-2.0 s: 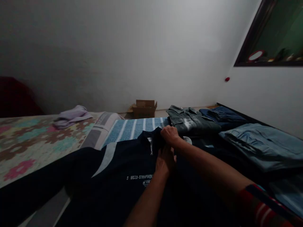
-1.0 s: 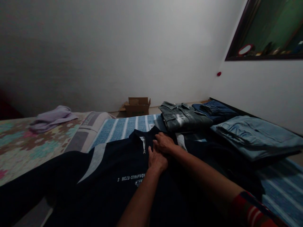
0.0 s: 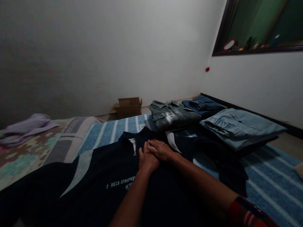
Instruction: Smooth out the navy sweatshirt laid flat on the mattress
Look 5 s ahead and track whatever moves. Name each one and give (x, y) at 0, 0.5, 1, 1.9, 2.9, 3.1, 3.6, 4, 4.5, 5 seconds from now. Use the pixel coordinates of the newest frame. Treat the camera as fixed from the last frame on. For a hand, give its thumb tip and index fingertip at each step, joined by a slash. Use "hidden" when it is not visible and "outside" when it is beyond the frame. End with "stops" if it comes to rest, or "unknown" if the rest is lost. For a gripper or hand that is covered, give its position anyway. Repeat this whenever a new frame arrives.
navy sweatshirt: (134, 192) (134, 191) (134, 193) (136, 196) (134, 203) (135, 204) (137, 205) (135, 210) stops
left hand: (159, 155)/(157, 143) (157, 154)/(155, 143) (157, 156)/(156, 145) (153, 162)/(148, 151) (157, 177)/(145, 164) (157, 181)/(145, 166) unknown
right hand: (148, 148)/(147, 148) (149, 146)/(149, 143) (149, 147)/(152, 142) (149, 154)/(154, 144) (150, 164)/(157, 150) (150, 167)/(157, 153) (151, 170)/(158, 154) unknown

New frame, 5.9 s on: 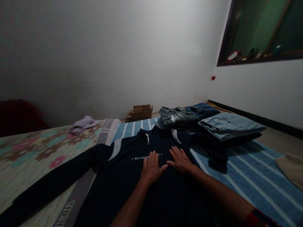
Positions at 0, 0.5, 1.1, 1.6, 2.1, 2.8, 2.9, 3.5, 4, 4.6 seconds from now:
navy sweatshirt: (150, 175) (149, 176) (149, 176) (149, 178) (148, 180) (149, 180) (149, 181) stops

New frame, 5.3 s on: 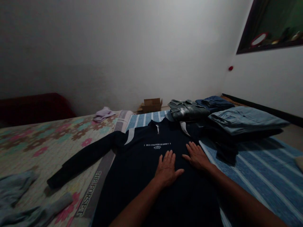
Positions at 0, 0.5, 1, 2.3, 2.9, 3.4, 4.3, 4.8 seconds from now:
right hand: (182, 154)/(187, 145) (178, 164)/(181, 153) unknown

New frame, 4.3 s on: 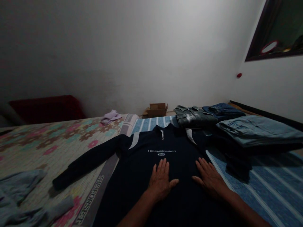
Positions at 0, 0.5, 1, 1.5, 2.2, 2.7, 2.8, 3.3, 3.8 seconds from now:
navy sweatshirt: (161, 173) (162, 174) (161, 175) (162, 174) (162, 175) (162, 176) (163, 175) (163, 178) (164, 179)
left hand: (178, 179)/(169, 164) (173, 181)/(165, 165) (167, 181)/(159, 166) unknown
right hand: (192, 177)/(196, 162) (197, 177)/(199, 163) (197, 177)/(200, 164) (198, 176)/(200, 163) (199, 177)/(201, 164) (200, 177)/(201, 165) (200, 177)/(201, 164) (200, 177)/(202, 164) (191, 192)/(194, 173)

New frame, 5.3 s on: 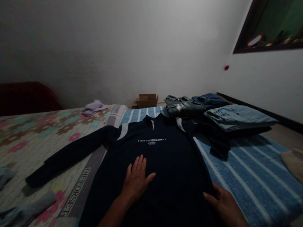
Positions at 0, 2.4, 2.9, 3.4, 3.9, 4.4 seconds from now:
left hand: (154, 173)/(146, 160) (177, 164)/(170, 150) (176, 162)/(170, 149) unknown

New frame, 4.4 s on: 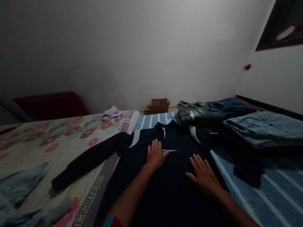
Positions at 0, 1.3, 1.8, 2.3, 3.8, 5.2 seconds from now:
navy sweatshirt: (164, 173) (163, 169) (163, 170) (165, 170) (163, 166) (162, 167)
left hand: (168, 151)/(160, 143) (161, 146)/(155, 141) (161, 148)/(159, 139) (163, 150)/(159, 141) (149, 143)/(146, 139) (159, 147)/(155, 141)
right hand: (185, 172)/(190, 158) (168, 149)/(168, 148) (139, 137)/(139, 133) unknown

